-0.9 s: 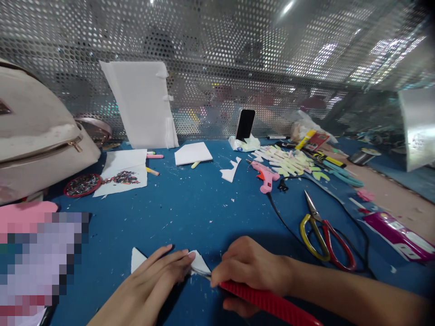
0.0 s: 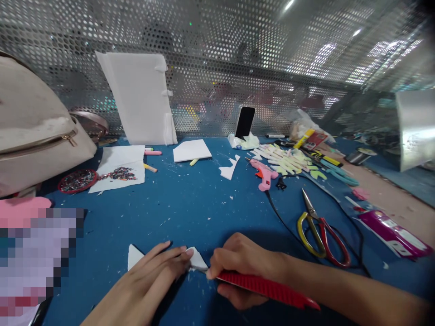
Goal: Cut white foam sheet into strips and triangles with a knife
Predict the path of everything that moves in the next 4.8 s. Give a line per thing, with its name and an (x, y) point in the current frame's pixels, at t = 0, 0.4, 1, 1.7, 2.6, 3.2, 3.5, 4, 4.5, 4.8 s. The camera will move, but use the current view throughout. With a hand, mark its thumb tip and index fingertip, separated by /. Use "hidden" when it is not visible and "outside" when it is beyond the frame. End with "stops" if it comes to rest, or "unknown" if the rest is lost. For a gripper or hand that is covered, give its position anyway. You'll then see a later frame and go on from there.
red utility knife: (260, 286) (247, 252) (265, 264) (266, 234) (275, 208) (271, 218) (275, 206) (280, 198) stops
left hand: (182, 324)/(196, 258) (182, 316)/(196, 260) (182, 317)/(199, 261) (173, 288)/(197, 262) (177, 298)/(198, 265) (161, 280)/(197, 266) (165, 282)/(199, 267) (163, 281)/(198, 270) stops
right hand: (221, 287)/(211, 279) (217, 272)/(213, 262) (231, 269)/(221, 260) (228, 217)/(229, 223) (242, 193)/(244, 202) (237, 204)/(240, 208) (241, 194)/(245, 201) (248, 186)/(251, 195) (244, 188)/(249, 198) (247, 185)/(249, 196)

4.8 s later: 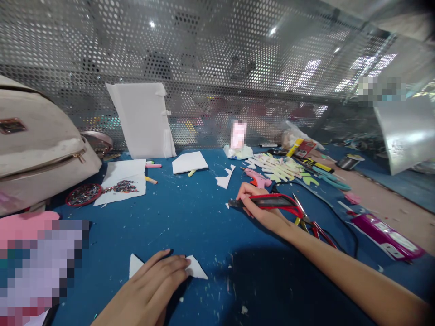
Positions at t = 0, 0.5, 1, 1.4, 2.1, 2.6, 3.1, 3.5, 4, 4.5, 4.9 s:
red utility knife: (266, 203) (275, 192) (283, 200) (291, 191) (303, 185) (297, 181) (295, 183) (291, 184) stops
left hand: (163, 286)/(194, 274) (197, 246)/(202, 231) (230, 212)/(233, 217) (224, 210)/(218, 210) (232, 202)/(229, 199) (238, 200)/(234, 196) (239, 202)/(236, 199) (211, 198)/(201, 202) (167, 226)/(159, 228) (174, 225)/(167, 225) (176, 228)/(168, 228)
right hand: (239, 193)/(242, 203) (252, 184)/(248, 196) (257, 190)/(251, 201) (270, 176)/(264, 187) (285, 168)/(277, 175) (283, 169)/(276, 173) (279, 170)/(273, 174) (274, 171)/(268, 175) (269, 172)/(264, 177) stops

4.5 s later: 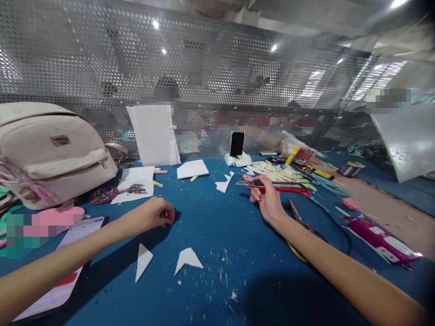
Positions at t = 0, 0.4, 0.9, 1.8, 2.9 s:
red utility knife: (275, 187) (275, 187) (274, 187) (273, 188) (253, 208)
left hand: (177, 222)/(171, 222) (178, 224)/(171, 225) (184, 219)/(179, 219) (187, 222)/(182, 222) (182, 230)/(187, 237)
right hand: (258, 177)/(255, 181) (258, 177)/(255, 181) (257, 176)/(255, 182) (256, 177)/(253, 183) (237, 197)/(230, 192)

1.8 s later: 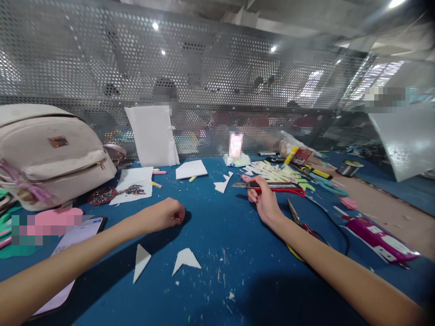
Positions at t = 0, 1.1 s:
red utility knife: (271, 187) (250, 208)
left hand: (185, 223)/(180, 222) (180, 230)/(185, 237)
right hand: (253, 177)/(251, 183) (235, 197)/(227, 192)

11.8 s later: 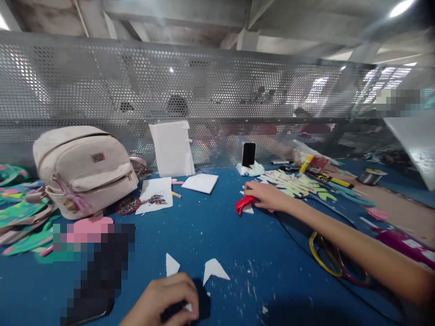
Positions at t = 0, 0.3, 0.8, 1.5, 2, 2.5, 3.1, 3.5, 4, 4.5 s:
red utility knife: (245, 202) (245, 209) (261, 223) (246, 215) (243, 212) (279, 214) (276, 224) (282, 221) (290, 215) (333, 242)
jagged white foam offcut: (249, 210) (249, 210) (259, 227) (242, 219) (241, 222) (241, 214) stops
left hand: (200, 314)/(196, 323) (223, 218)/(217, 221) (248, 194)/(246, 189) (213, 196)/(229, 196) (204, 290)/(210, 299) (210, 284)/(211, 294) (262, 312)/(263, 322) (261, 312)/(269, 311) (245, 191)/(244, 187) (201, 219)/(207, 231)
right hand: (255, 199)/(248, 200) (254, 204)/(248, 204) (269, 219)/(265, 218) (258, 212)/(250, 211) (251, 211)/(239, 205) (276, 218)/(271, 217) (275, 229)/(271, 229) (278, 225)/(273, 225) (280, 217)/(279, 220) (292, 228)/(276, 229)

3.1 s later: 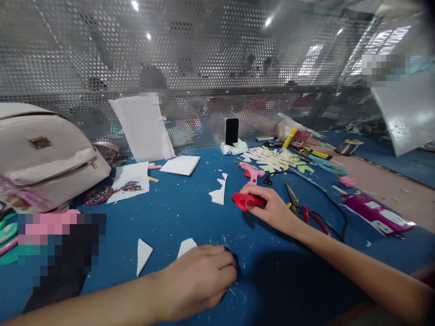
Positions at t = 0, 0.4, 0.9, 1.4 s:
red utility knife: (248, 200) (255, 197) (262, 190) (297, 213)
left hand: (227, 282)/(228, 291) (228, 281)/(236, 280) (223, 170)/(223, 165) (158, 203)/(167, 215)
right hand: (247, 205)/(243, 205) (250, 200)/(246, 201) (253, 192)/(251, 196) (259, 202)/(245, 205)

